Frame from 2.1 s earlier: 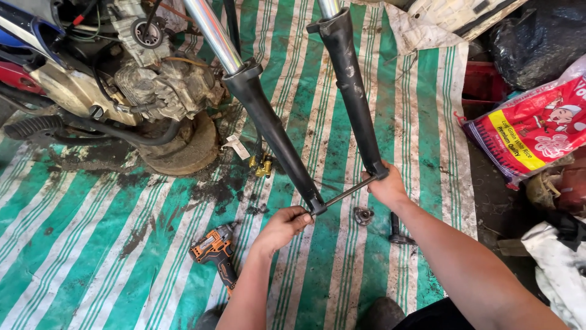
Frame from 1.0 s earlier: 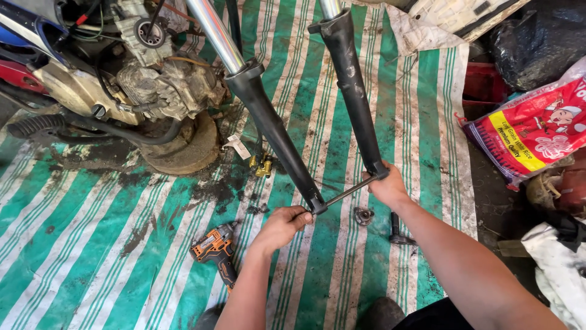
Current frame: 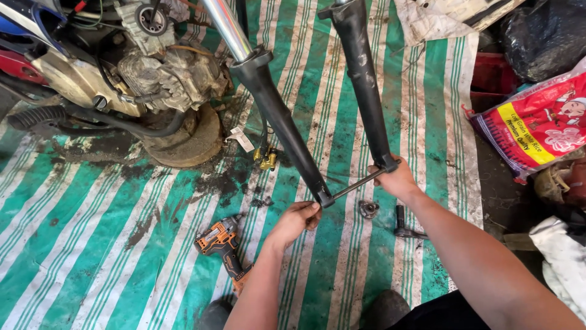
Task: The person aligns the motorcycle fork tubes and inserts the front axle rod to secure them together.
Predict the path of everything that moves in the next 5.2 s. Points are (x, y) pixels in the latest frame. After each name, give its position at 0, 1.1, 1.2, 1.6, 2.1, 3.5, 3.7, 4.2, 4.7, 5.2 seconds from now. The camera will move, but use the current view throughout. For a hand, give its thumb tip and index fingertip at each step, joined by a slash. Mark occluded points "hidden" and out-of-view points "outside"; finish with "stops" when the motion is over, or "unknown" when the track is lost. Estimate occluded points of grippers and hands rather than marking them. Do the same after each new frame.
black motorcycle front fork: (365, 81) (391, 87) (391, 86) (391, 84) (391, 83) (390, 86) (389, 86) (389, 86) (384, 88) (381, 85)

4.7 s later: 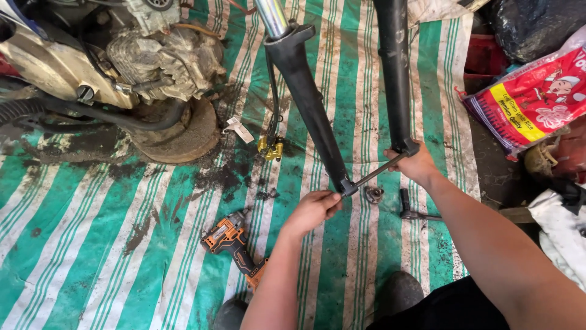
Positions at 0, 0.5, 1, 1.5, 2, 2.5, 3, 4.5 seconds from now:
steel axle rod: (376, 172) (369, 177) (370, 174) (374, 172) (374, 174) (373, 175) (371, 174) (361, 165)
left hand: (338, 194)/(340, 208) (333, 197)/(334, 211) (335, 195)/(337, 208) (339, 192)/(343, 205) (339, 194)/(342, 206) (336, 196)/(338, 208) (334, 197)/(336, 208) (326, 183)/(328, 194)
right hand: (386, 152)/(389, 155) (385, 155)/(389, 155) (384, 154)/(389, 156) (382, 155)/(387, 157) (380, 158)/(385, 157) (383, 156)/(386, 157) (383, 157)/(385, 158) (400, 190)/(400, 179)

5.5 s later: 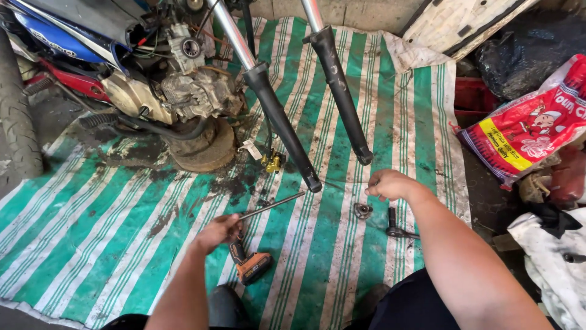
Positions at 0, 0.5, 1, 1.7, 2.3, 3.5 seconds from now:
steel axle rod: (270, 206) (254, 229) (260, 203) (307, 224) (377, 218) (380, 198)
left hand: (240, 213)/(242, 222) (240, 222)/(233, 227) (235, 205)/(223, 214) (289, 225)/(280, 240) (346, 231)/(349, 246) (317, 241)/(300, 241)
right hand: (371, 192)/(373, 189) (398, 174)/(401, 166) (382, 193)/(388, 187) (401, 182)/(405, 181) (416, 177)/(417, 174) (411, 185)/(411, 185)

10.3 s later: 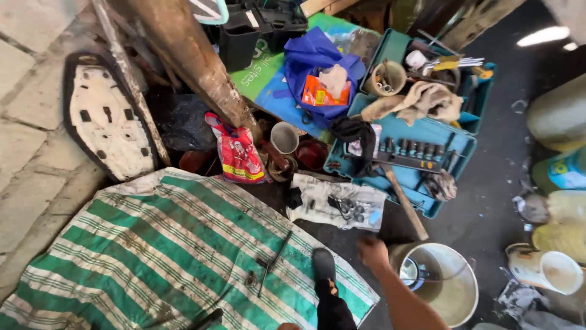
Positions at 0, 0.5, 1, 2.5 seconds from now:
black cloth: (357, 138) (362, 152) (347, 155) (368, 120)
right hand: (359, 242)/(357, 243) (350, 177)/(353, 178) (325, 205)/(326, 205) (392, 139)/(390, 134)

